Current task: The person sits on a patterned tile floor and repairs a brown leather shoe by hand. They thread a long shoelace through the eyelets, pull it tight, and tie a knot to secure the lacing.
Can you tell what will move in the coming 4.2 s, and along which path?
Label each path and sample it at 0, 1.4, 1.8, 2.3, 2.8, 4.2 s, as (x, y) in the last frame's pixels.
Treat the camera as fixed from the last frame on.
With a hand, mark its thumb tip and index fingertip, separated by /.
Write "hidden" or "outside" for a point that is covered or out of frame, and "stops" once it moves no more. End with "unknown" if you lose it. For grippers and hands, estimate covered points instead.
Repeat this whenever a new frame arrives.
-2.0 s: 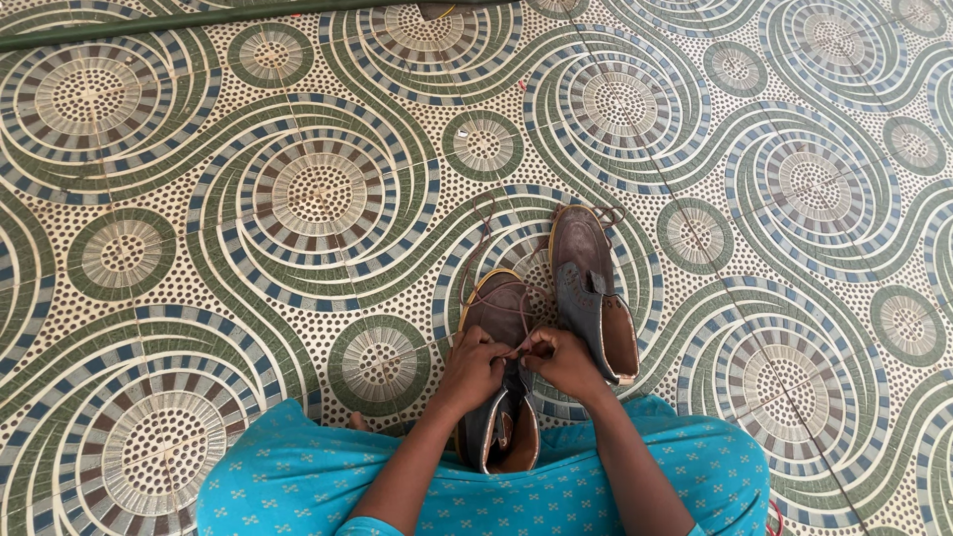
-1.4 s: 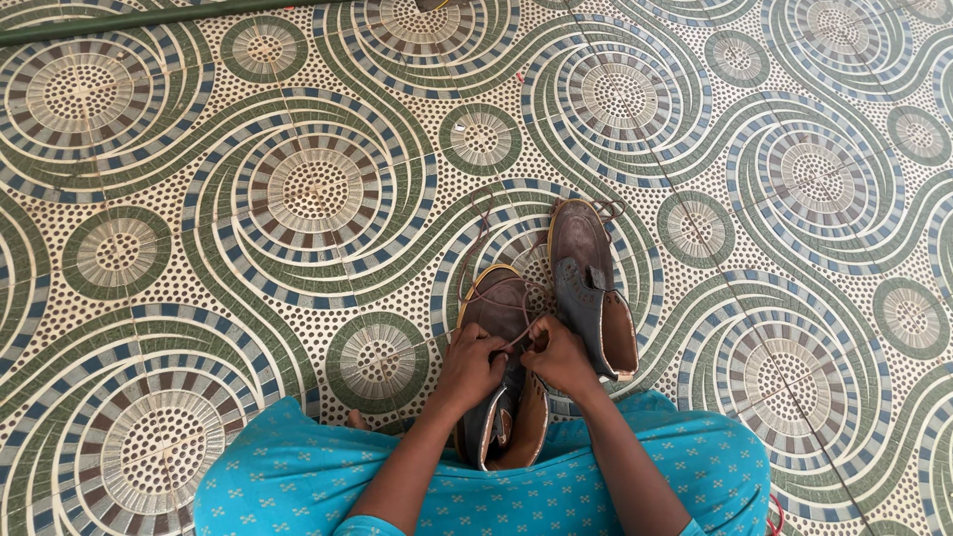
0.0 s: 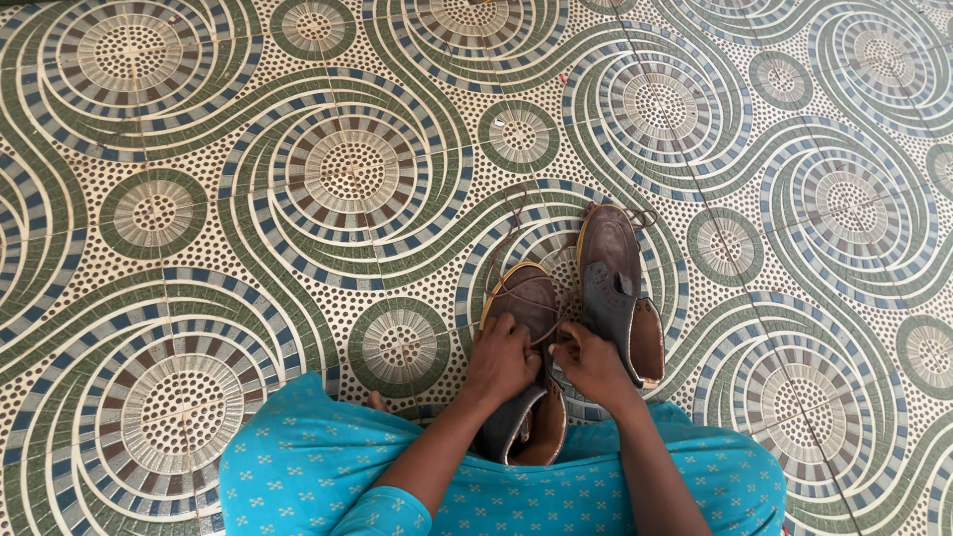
brown shoelace: (545, 325) (531, 324) (525, 315) (521, 320) (517, 318) (513, 308)
left hand: (530, 355)/(521, 349) (522, 330)/(518, 329) (501, 349)/(510, 335) (493, 335)/(502, 330) (494, 330)/(502, 328) (491, 330)/(496, 324)
right hand: (554, 350)/(562, 324) (537, 336)/(531, 324) (537, 337)/(532, 323) (524, 347)/(520, 337) (520, 347)/(517, 338) (524, 330)/(530, 299)

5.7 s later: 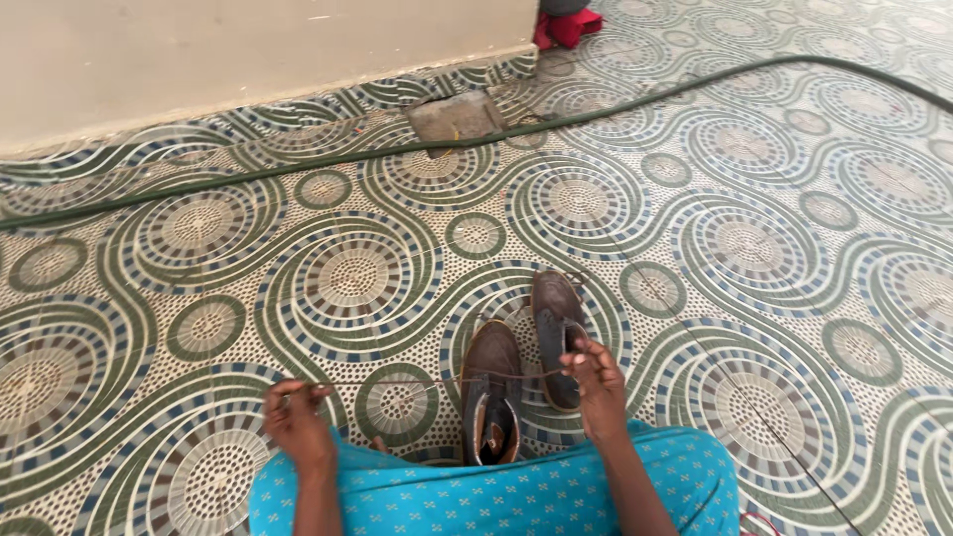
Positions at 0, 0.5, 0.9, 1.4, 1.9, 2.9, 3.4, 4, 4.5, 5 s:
brown shoelace: (462, 378) (480, 381) (494, 385) (564, 428) (607, 462) (628, 445) (640, 493) (618, 406) (603, 269) (604, 253)
left hand: (299, 385)/(300, 386) (101, 443)/(120, 437) (42, 457)/(50, 446) (434, 482)/(450, 468) (609, 487)/(604, 415) (621, 490)/(619, 464) (622, 524)/(625, 504) (601, 431)/(614, 407) (550, 348)/(559, 350) (511, 371)/(516, 376)
right hand: (582, 359)/(578, 345) (783, 390)/(787, 386) (903, 408)/(900, 411) (677, 429)/(661, 408) (616, 460)/(601, 425) (639, 452)/(620, 422) (657, 488)/(653, 470) (646, 420)/(635, 402) (688, 137)/(675, 150) (743, 87)/(744, 115)

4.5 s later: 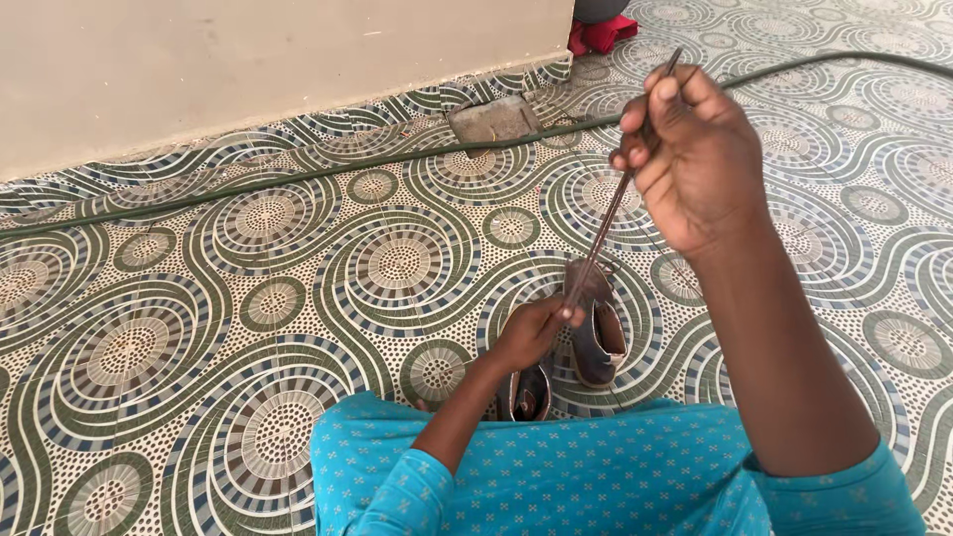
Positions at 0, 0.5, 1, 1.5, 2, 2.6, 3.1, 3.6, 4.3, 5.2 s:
brown shoelace: (608, 223) (616, 226) (623, 236) (627, 235) (650, 218) (616, 278) (610, 279) (526, 324) (552, 334) (552, 324)
left hand: (565, 313)/(575, 317) (533, 355)/(538, 361) (532, 344)/(537, 342) (558, 348)/(563, 337) (621, 284)/(635, 290) (530, 352)/(535, 357) (530, 335)/(535, 347) (518, 330)/(523, 346) (526, 330)/(530, 333) (529, 358)/(511, 347)
right hand: (664, 81)/(654, 93) (717, 45)/(717, 67) (745, 59)/(747, 97) (736, 61)/(726, 82) (746, 92)/(734, 109) (760, 132)/(752, 137) (700, 108)/(687, 98) (539, 315)/(535, 312) (532, 346)/(527, 338) (541, 337)/(534, 333)

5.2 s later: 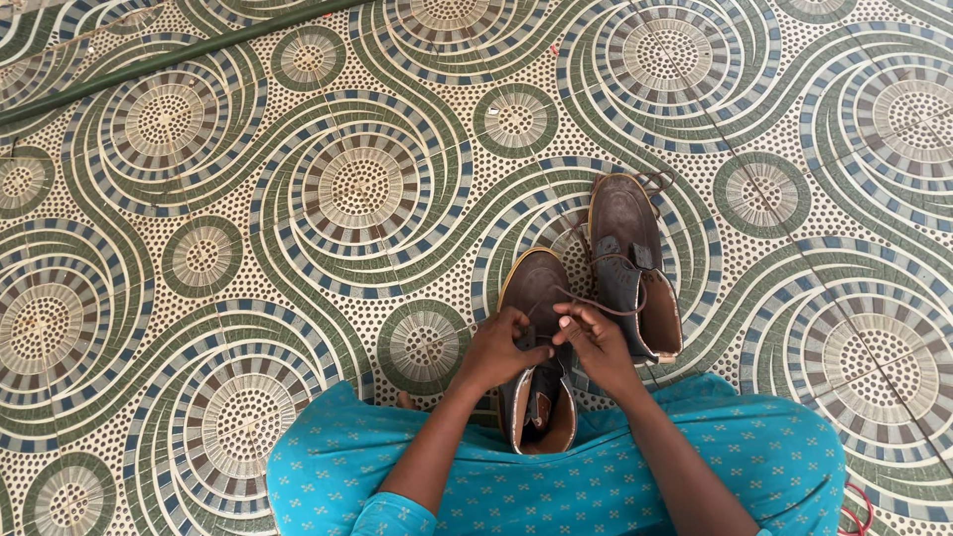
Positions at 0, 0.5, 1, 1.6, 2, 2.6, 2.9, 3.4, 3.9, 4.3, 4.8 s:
brown shoelace: (581, 301) (575, 300) (525, 309) (492, 327) (552, 318) (553, 321) (542, 314) (533, 323) (549, 313) (563, 318) (561, 309)
left hand: (547, 352)/(524, 327) (548, 329)/(548, 333) (394, 266)/(416, 276) (304, 278)/(322, 275) (549, 344)/(554, 341) (550, 342)/(546, 330) (537, 319)/(546, 316) (492, 292)/(506, 299) (479, 287)/(493, 290) (494, 292)/(513, 291) (549, 341)/(549, 336)
right hand: (564, 324)/(555, 310) (543, 361)/(535, 351) (541, 358)/(527, 350) (551, 345)/(539, 322) (579, 328)/(561, 309) (564, 334)/(555, 324) (545, 351)/(539, 341) (543, 356)/(542, 348) (619, 326)/(618, 322) (655, 338)/(635, 334) (568, 345)/(561, 328)

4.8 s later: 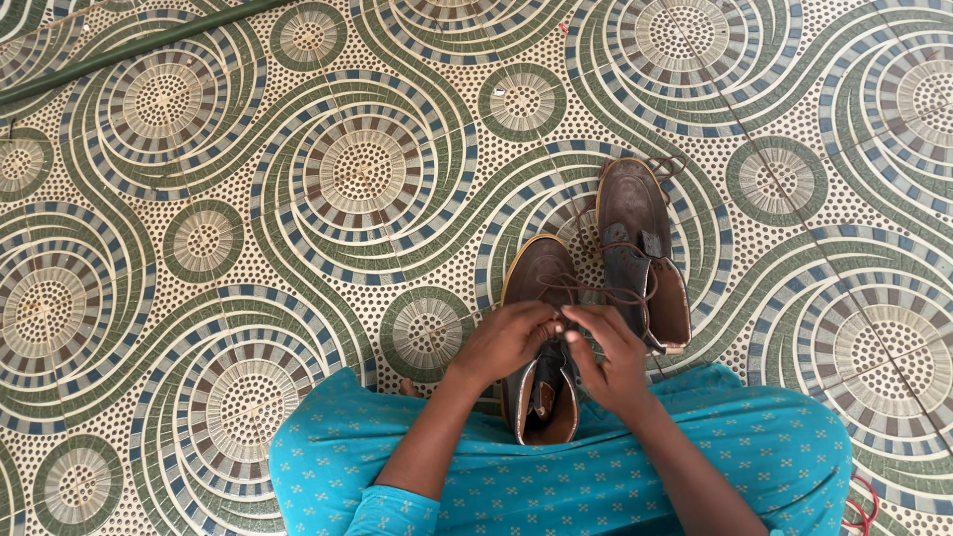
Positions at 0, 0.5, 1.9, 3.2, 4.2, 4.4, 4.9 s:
brown leather shoe: (539, 341) (539, 341) (538, 339) (541, 336) (558, 351) stops
brown shoelace: (570, 295) (570, 294) (562, 293) (556, 291) (533, 366) (474, 369) (467, 366)
left hand: (557, 328)/(557, 322) (549, 320)/(541, 310) (523, 339)/(519, 324) (514, 333)/(509, 327) (332, 388)/(336, 386) (291, 394)/(293, 392) (228, 424)/(227, 420)
right hand: (576, 332)/(569, 315) (580, 314)/(576, 305) (547, 337)/(544, 329) (558, 321)/(557, 310) (634, 369)/(627, 363) (619, 363)/(613, 353) (608, 353)/(601, 338)

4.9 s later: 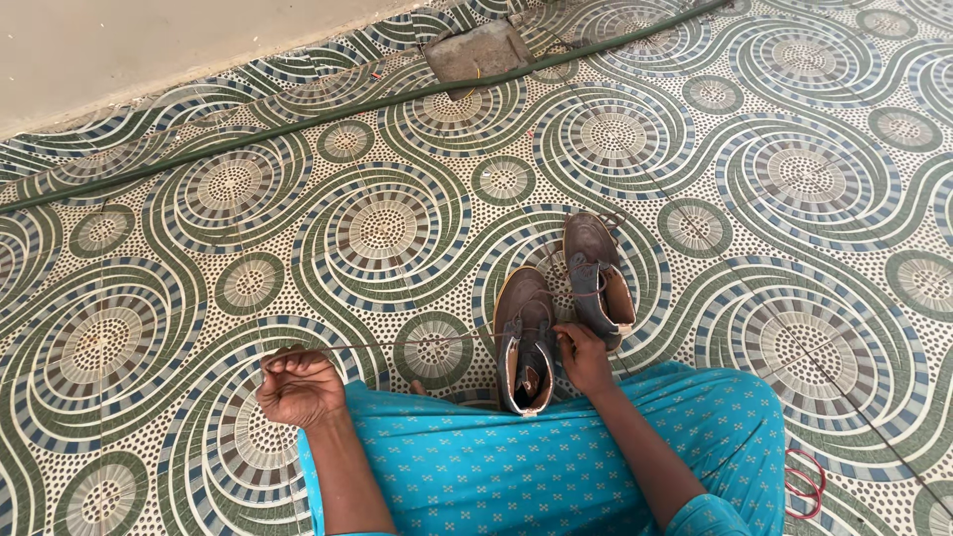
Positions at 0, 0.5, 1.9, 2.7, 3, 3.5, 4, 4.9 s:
brown shoelace: (454, 337) (446, 339) (508, 341) (496, 343) (496, 341) (508, 334) (518, 333) (514, 327)
left hand: (266, 375)/(267, 369) (241, 388)/(246, 385) (497, 358)/(497, 353) (475, 351)/(471, 349) (456, 349)/(449, 351) (489, 361)/(492, 342) (497, 361)/(493, 340) (497, 363)/(493, 351)
right hand: (564, 337)/(557, 327) (561, 336)/(560, 315) (559, 334)/(556, 313) (558, 335)/(553, 317) (558, 334)/(552, 319) (556, 338)/(545, 326) (558, 333)/(557, 312) (570, 321)/(576, 286)

